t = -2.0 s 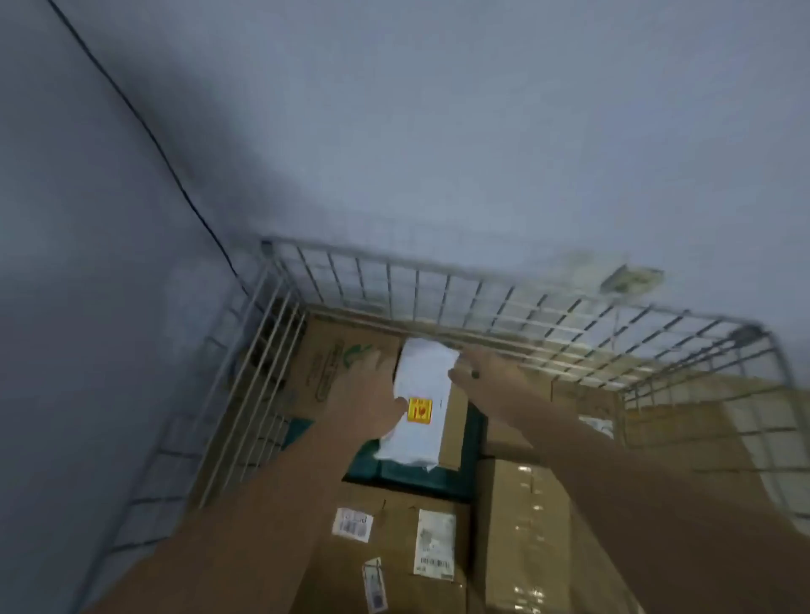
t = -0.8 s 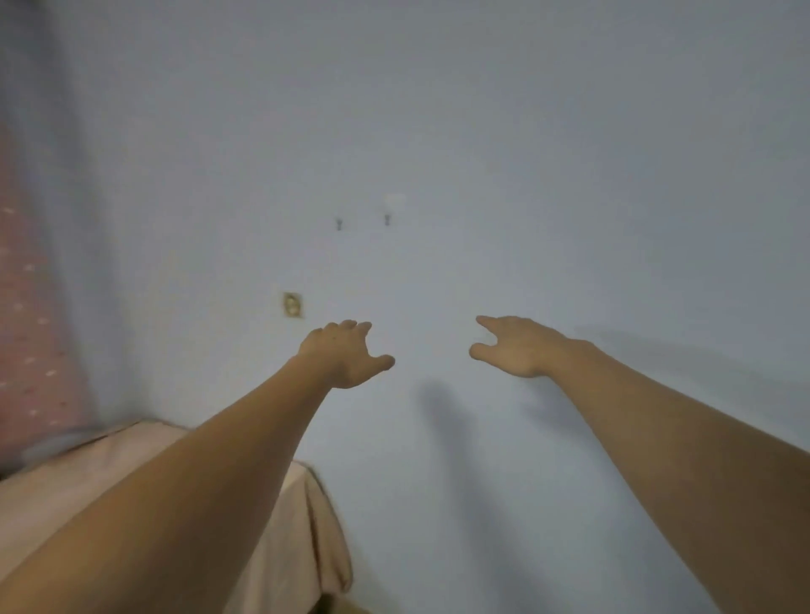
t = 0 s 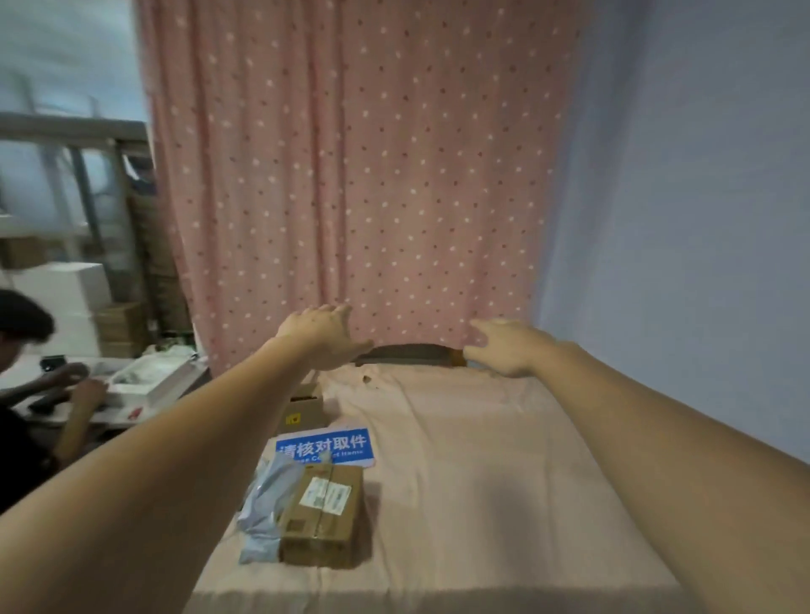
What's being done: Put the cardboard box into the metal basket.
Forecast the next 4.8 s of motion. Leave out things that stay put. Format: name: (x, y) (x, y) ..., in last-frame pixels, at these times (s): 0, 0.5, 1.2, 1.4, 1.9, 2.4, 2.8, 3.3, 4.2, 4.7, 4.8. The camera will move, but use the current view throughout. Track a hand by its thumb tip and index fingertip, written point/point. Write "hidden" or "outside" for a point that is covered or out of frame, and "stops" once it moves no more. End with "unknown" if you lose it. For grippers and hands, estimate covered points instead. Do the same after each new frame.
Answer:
small cardboard box with white label: (323, 513) (323, 513) (326, 497) (342, 432) (462, 318) (701, 451) hidden hidden hidden hidden hidden
left hand: (377, 339)/(349, 302) (298, 377)/(286, 364) (303, 483)/(294, 497) (323, 415)/(317, 428) (444, 293)/(449, 291) (660, 387)/(684, 393) unknown
right hand: (458, 346)/(476, 317) (356, 372)/(372, 354) (335, 499)/(340, 499) (354, 417)/(355, 429) (485, 297)/(479, 313) (755, 434)/(756, 465) unknown

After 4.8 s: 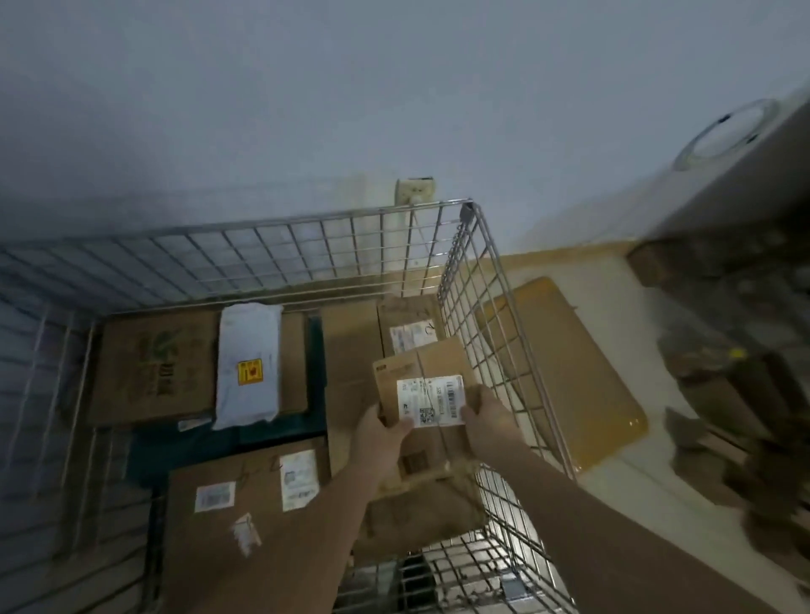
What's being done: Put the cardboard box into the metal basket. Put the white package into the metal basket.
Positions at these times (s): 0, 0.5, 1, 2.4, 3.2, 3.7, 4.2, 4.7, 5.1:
small cardboard box with white label: (428, 408) (439, 422) (431, 417) hidden hidden hidden hidden hidden hidden
left hand: (411, 418)/(397, 405) (417, 425)/(400, 416) (409, 437)/(401, 411) unknown
right hand: (467, 406)/(469, 396) (463, 431)/(483, 405) (437, 436)/(456, 411) unknown

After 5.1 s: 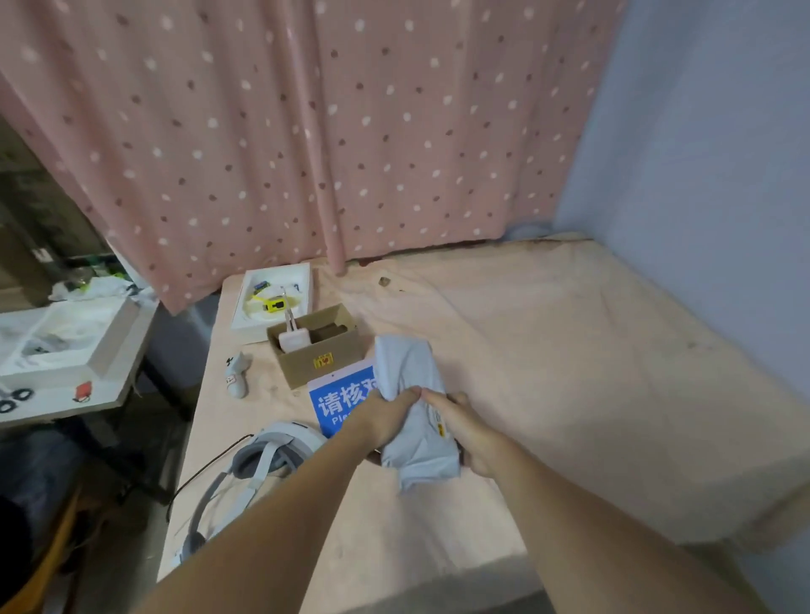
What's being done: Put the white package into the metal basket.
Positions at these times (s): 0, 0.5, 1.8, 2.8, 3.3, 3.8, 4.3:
white plastic mailer package: (415, 411) outside hidden hidden hidden hidden hidden
left hand: (419, 379)/(400, 403) outside unknown
right hand: (418, 389)/(434, 401) outside unknown

